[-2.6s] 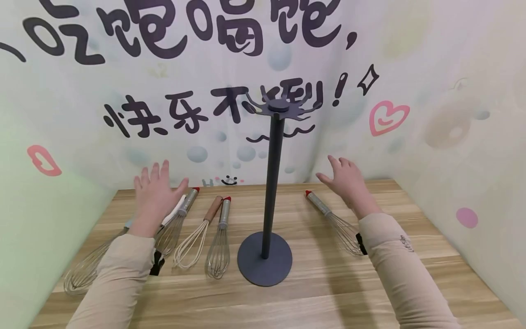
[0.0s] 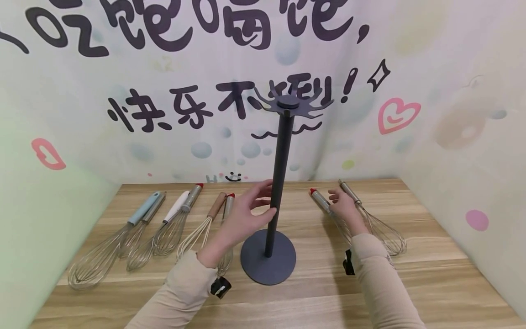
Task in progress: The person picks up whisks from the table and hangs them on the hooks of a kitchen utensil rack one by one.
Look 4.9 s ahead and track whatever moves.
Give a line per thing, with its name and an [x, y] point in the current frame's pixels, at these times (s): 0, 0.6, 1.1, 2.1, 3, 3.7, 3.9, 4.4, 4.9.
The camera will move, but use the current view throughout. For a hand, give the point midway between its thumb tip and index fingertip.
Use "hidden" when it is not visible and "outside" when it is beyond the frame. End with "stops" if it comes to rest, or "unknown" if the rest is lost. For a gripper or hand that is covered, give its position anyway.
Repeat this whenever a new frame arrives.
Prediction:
dark gray utensil rack: [276, 192] [276, 192] [276, 191] [272, 182] [267, 172] [268, 174] [268, 175] [264, 174] [264, 173]
red-tipped steel whisk: [332, 212] [332, 211] [331, 211] [331, 197] [332, 171] [325, 153] [325, 152] [322, 145] [322, 138]
left hand: [276, 195] [279, 197] [278, 197] [274, 186] [269, 173] stops
right hand: [329, 200] [325, 203] [325, 204] [325, 185] [326, 155] [320, 134] [319, 132] [316, 124] [315, 117]

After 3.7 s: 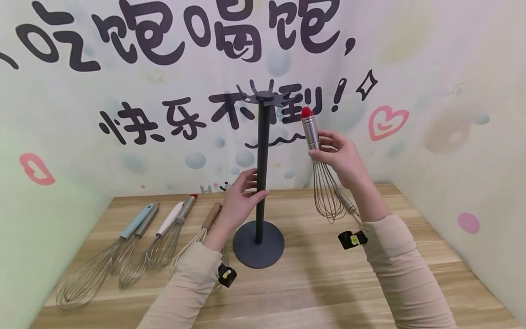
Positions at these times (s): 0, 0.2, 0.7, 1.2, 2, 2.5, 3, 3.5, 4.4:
red-tipped steel whisk: [317, 161] [316, 160] [313, 153] [312, 147] [311, 137] [305, 139] [299, 146] [291, 148] [283, 151]
right hand: [311, 142] [310, 140] [308, 132] [306, 126] [301, 120] [296, 124] [291, 128] [287, 132] [279, 137]

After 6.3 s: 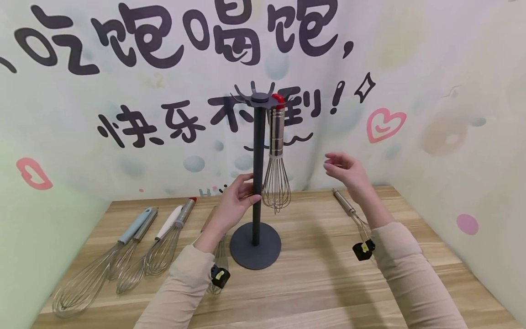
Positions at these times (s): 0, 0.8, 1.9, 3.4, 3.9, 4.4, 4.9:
right hand: [324, 162] [345, 184] [357, 207] [355, 214] [356, 214] [353, 211] [345, 207]

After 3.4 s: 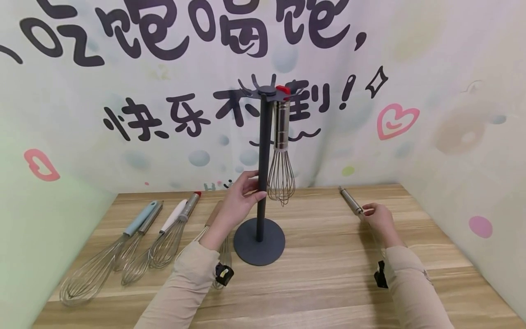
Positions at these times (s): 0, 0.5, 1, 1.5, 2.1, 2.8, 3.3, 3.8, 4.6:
steel whisk with metal loop: [364, 217] [365, 217] [364, 215] [360, 213] [357, 205] [353, 199] [350, 190] [344, 183] [339, 174]
right hand: [362, 213] [363, 213] [360, 211] [352, 206] [348, 197] [346, 189] [343, 179] [337, 173] [333, 164]

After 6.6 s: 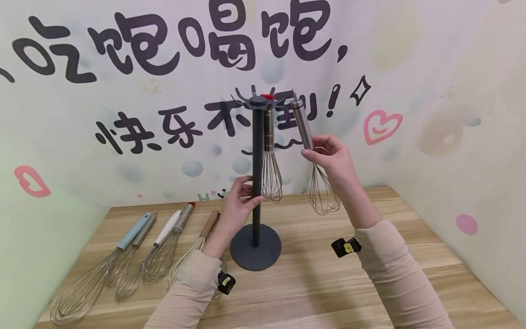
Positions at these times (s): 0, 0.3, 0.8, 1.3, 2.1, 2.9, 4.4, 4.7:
steel whisk with metal loop: [311, 154] [309, 154] [305, 155] [297, 158] [290, 161] [285, 163] stops
right hand: [306, 147] [304, 147] [300, 149] [295, 152] [286, 156] [283, 158] [290, 152] [297, 148]

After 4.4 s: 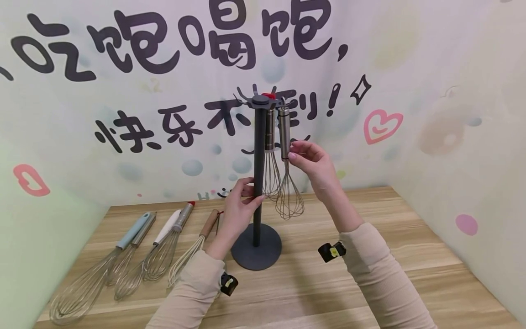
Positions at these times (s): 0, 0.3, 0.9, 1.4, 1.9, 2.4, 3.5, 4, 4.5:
left hand: [260, 187] [260, 188] [262, 189] [263, 190] [249, 188] [221, 184] [220, 208] [221, 213] [221, 219]
right hand: [290, 151] [297, 147] [284, 148] [278, 150] [272, 153] [266, 156] [259, 158] [260, 158] [267, 156]

